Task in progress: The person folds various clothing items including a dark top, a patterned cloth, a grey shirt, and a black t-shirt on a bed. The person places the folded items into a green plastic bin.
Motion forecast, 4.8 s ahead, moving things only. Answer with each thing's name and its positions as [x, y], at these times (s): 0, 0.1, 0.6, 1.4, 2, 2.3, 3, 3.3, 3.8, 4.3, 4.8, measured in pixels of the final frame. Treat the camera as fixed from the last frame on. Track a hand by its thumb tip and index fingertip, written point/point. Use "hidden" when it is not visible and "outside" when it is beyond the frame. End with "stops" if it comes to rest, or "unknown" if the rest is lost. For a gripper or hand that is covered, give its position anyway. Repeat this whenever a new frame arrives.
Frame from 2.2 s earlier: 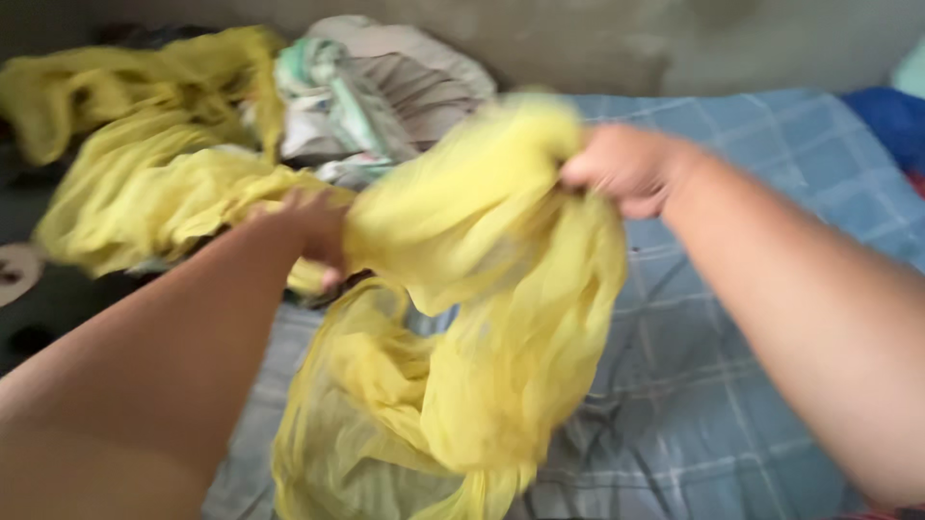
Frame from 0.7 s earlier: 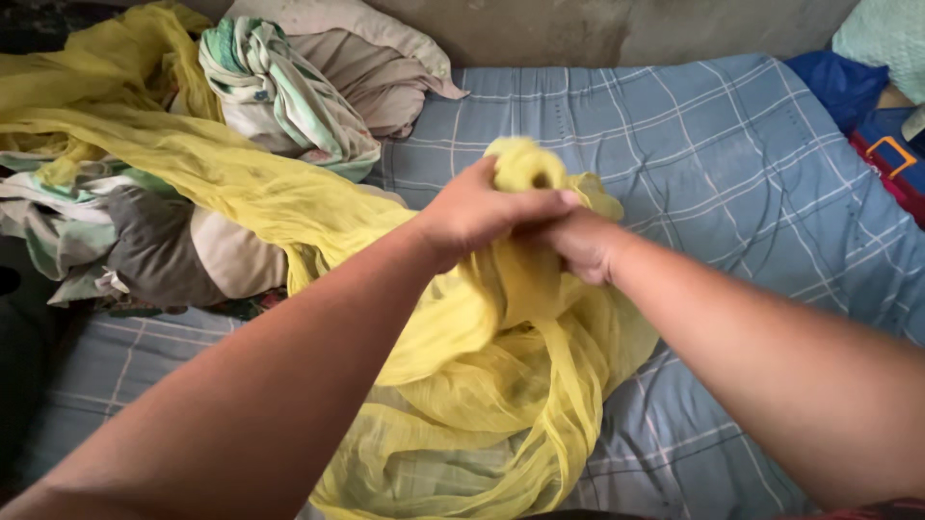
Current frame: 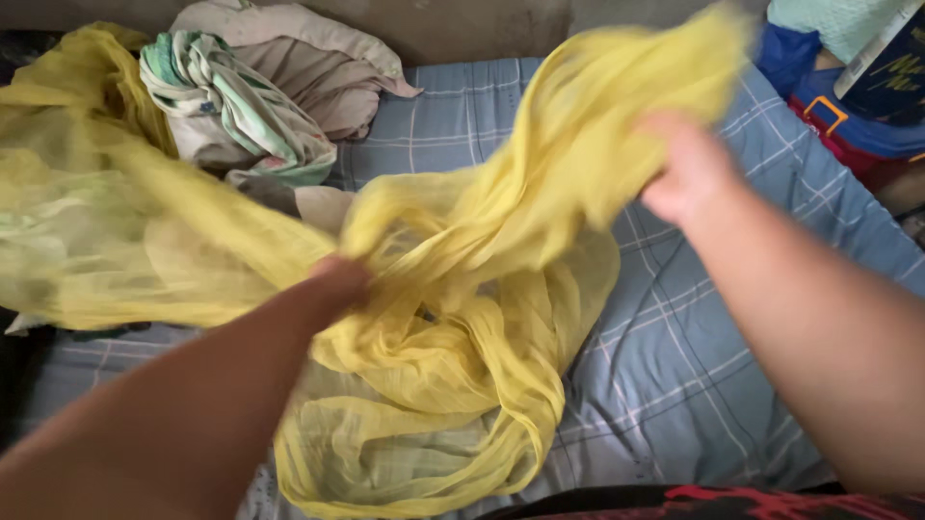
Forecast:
yellow sheer net fabric: [441, 282] [460, 284] [525, 269] [464, 370] [465, 349] [470, 307] [492, 118] [485, 153] [395, 202] hidden hidden
left hand: [410, 304]/[403, 285] [498, 263]/[494, 253] [497, 243]/[468, 126] [376, 368]/[299, 322] [463, 311]/[484, 338] [484, 263]/[457, 268] outside [419, 64]/[410, 47] [303, 131]/[296, 108] unknown
right hand: [637, 117]/[628, 104] [584, 216]/[582, 188] [649, 147]/[611, 140] [561, 285]/[600, 266] [477, 319]/[463, 335] [484, 234]/[460, 253] [528, 181]/[503, 166] [530, 112]/[486, 107] outside/[338, 17] outside unknown

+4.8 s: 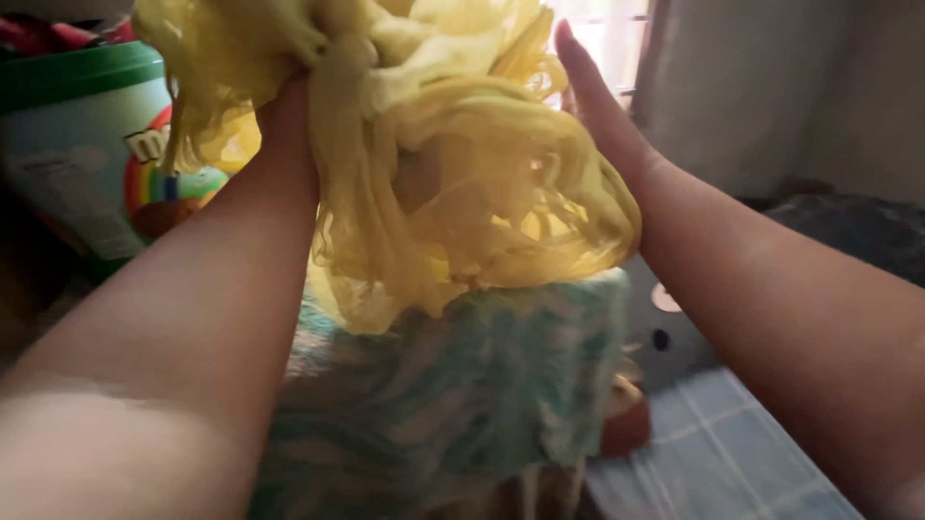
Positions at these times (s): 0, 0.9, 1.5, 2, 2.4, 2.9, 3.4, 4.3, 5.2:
yellow sheer net fabric: [412, 159] [357, 193] [373, 182] [338, 165] [338, 165] hidden hidden hidden hidden
green and white striped floral sheet: outside outside outside outside outside outside outside outside [878, 454]
left hand: [359, 75]/[322, 28] [364, 192]/[338, 149] [376, 146]/[343, 148] [588, 131]/[573, 50] [746, 179]/[729, 115] [702, 326]/[655, 293] [865, 426]/[860, 369] [923, 480]/[907, 468] [729, 399]/[725, 393]
right hand: [580, 38]/[495, 65] [393, 235]/[390, 207] [418, 203]/[423, 159] [614, 154]/[644, 118] [864, 224]/[882, 239] [879, 379]/[878, 429] [877, 462]/[913, 433] outside outside

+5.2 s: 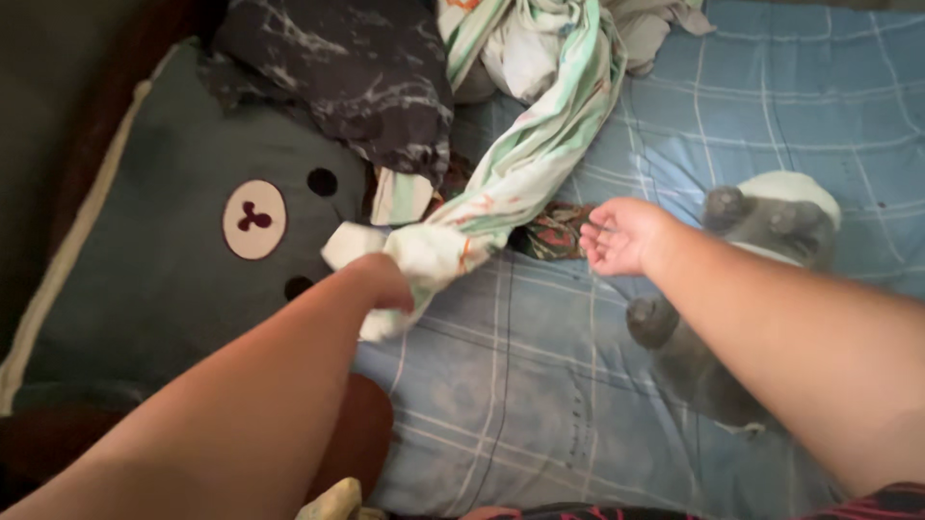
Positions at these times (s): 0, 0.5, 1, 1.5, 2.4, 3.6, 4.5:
green and white striped floral sheet: [499, 188] [528, 219] [591, 175] [772, 200] outside [878, 326] outside
left hand: [408, 297]/[398, 284] [475, 274]/[471, 262] [572, 223]/[566, 212] [438, 54]/[427, 47] outside outside [852, 353]/[783, 305]
right hand: [597, 220]/[597, 220] [606, 265]/[603, 269] [589, 228]/[586, 201] [772, 28]/[778, 24] [873, 33]/[838, 42] [843, 116]/[818, 94] outside

